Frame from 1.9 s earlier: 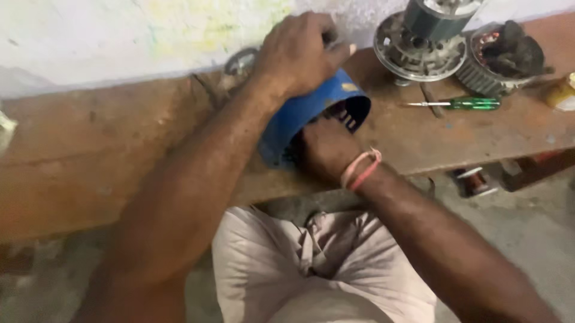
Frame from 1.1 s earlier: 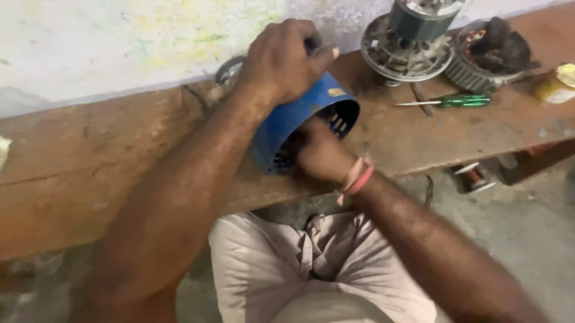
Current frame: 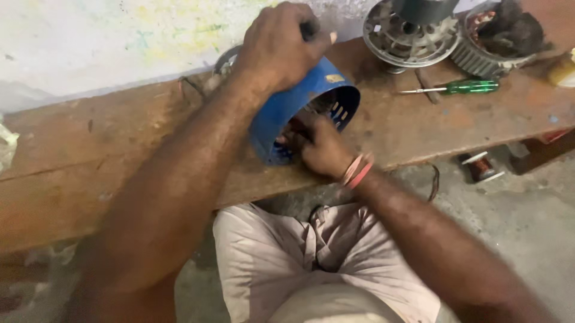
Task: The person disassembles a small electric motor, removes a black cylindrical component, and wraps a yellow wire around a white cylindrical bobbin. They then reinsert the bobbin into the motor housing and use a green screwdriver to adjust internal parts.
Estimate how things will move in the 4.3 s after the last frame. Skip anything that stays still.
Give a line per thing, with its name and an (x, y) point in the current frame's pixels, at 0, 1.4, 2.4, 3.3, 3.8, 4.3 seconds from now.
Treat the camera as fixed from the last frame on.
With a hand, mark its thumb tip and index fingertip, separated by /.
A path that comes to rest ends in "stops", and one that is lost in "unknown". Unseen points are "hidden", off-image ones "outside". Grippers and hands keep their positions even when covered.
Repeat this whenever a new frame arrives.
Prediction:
left hand: (328, 38)/(314, 35) (330, 44)/(314, 41) (333, 44)/(317, 37) (336, 40)/(318, 32) (327, 41)/(315, 33) (337, 46)/(320, 38)
right hand: (288, 137)/(284, 129) (297, 154)/(294, 146) (298, 161)/(280, 141) (294, 155)/(280, 126) (313, 146)/(297, 115) (298, 168)/(276, 141)

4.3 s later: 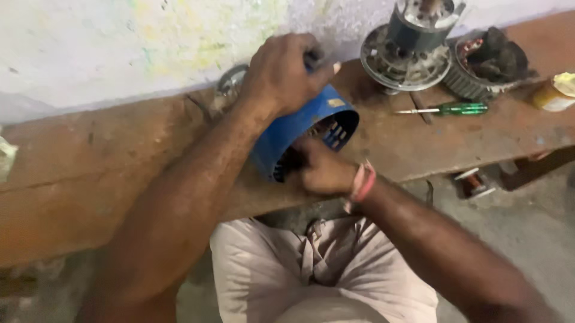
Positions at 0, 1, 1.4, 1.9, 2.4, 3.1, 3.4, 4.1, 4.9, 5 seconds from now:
blue motor housing: (297, 122) (293, 120) (295, 121) (294, 116) (296, 117) (296, 120) (299, 113) (288, 114) (282, 109) (285, 111)
left hand: (335, 63)/(319, 54) (334, 67)/(317, 57) (335, 67)/(317, 55) (335, 68)/(320, 55) (335, 69)/(318, 59) (335, 71)/(319, 58) (320, 64)/(312, 45) (324, 186)/(316, 191) (344, 133)/(333, 118) (342, 128)/(330, 108)
right hand: (296, 179)/(274, 153) (299, 184)/(278, 155) (282, 188)/(266, 156) (300, 182)/(291, 159) (286, 186)/(277, 148) (299, 180)/(289, 146) (315, 167)/(312, 153) (358, 124)/(355, 109) (285, 73)/(285, 60) (285, 77)/(285, 61)

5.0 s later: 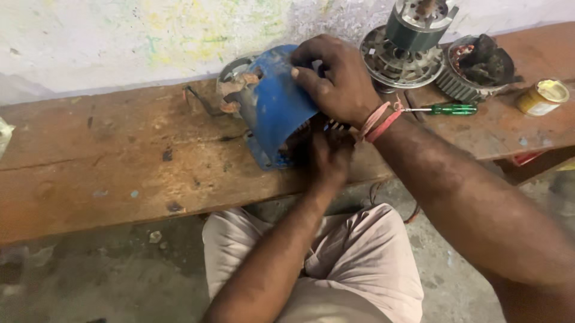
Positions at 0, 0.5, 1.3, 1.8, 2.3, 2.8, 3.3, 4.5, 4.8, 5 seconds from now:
left hand: (345, 127)/(334, 108) (340, 136)/(346, 122) (328, 127)/(326, 103) (326, 123)/(325, 111) (336, 123)/(328, 112) (332, 127)/(327, 113) (331, 129)/(328, 119) (326, 123)/(321, 114) (339, 123)/(327, 112) (334, 131)/(327, 121)

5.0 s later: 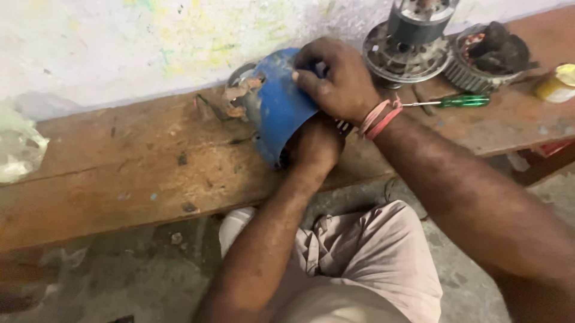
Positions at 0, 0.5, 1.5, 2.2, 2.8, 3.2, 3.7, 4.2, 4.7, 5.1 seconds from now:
blue motor housing: (296, 108) (297, 103) (309, 108) (304, 100) (302, 101) (299, 104) stops
left hand: (337, 128)/(330, 119) (330, 157)/(329, 135) (328, 79)/(330, 71) (329, 80)/(330, 69) (324, 83)/(326, 72) (322, 88)/(324, 75) (327, 93)/(329, 81) (327, 92)/(327, 81) (326, 89)/(326, 78) (324, 87)/(324, 78)
right hand: (299, 78)/(300, 65) (333, 53)/(326, 44) (316, 120)/(306, 108) (337, 122)/(322, 114) (320, 140)/(302, 117) (302, 161)/(278, 129) (298, 171)/(277, 146) (296, 171)/(288, 145) (305, 169)/(299, 140) (293, 162)/(281, 143)

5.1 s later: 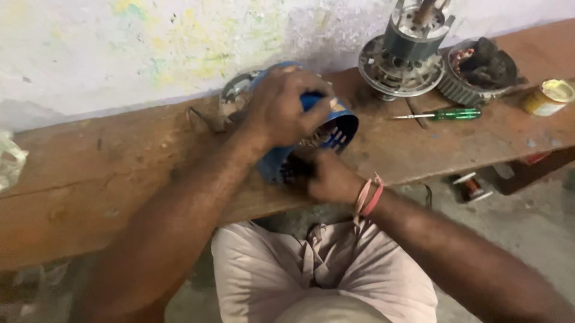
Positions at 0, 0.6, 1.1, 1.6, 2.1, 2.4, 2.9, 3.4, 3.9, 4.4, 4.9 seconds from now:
blue motor housing: (299, 122) (298, 118) (304, 119) (305, 119) (301, 120) (298, 123) (301, 122) (300, 116) (291, 114) stops
green-handled screwdriver: (445, 115) (445, 115) (445, 115) (445, 115) (445, 115) (445, 115) (440, 113) (434, 105) (455, 160) (390, 205) (346, 178)
left hand: (325, 102)/(324, 92) (325, 99)/(323, 88) (330, 98)/(330, 91) (330, 99)/(328, 91) (327, 103)/(327, 95) (327, 100)/(327, 91) (329, 98)/(329, 90) (324, 94)/(324, 87) (318, 156)/(315, 137) (318, 189)/(326, 179) (332, 188)/(324, 167)
right hand: (292, 174)/(279, 156) (302, 154)/(303, 150) (309, 160)/(311, 157) (311, 157)/(309, 146) (304, 157)/(302, 156) (316, 153)/(308, 151) (445, 117)/(442, 102) (455, 115)/(453, 94) (468, 162)/(480, 158) (352, 205)/(358, 186) (328, 163)/(332, 156)

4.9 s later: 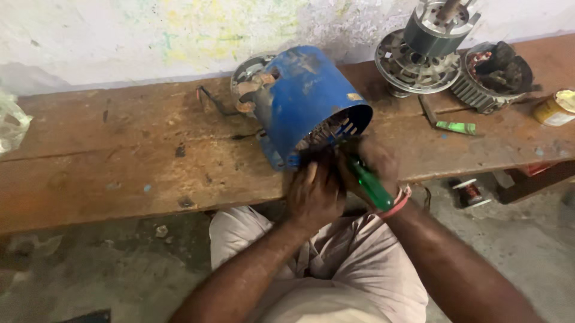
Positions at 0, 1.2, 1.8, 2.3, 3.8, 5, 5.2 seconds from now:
green-handled screwdriver: (359, 172) (353, 155) (354, 158) (343, 149) (340, 144) (340, 149) (367, 176)
left hand: (343, 181)/(337, 160) (345, 188)/(336, 179) (346, 190)/(336, 184) (347, 191)/(337, 179) (345, 189)/(337, 182) (347, 189)/(339, 181) (343, 187)/(342, 179)
right hand: (341, 156)/(346, 149) (336, 144)/(341, 137) (334, 142)/(342, 137) (329, 140)/(335, 131) (330, 138)/(335, 123) (329, 136)/(329, 118) (342, 146)/(346, 138)

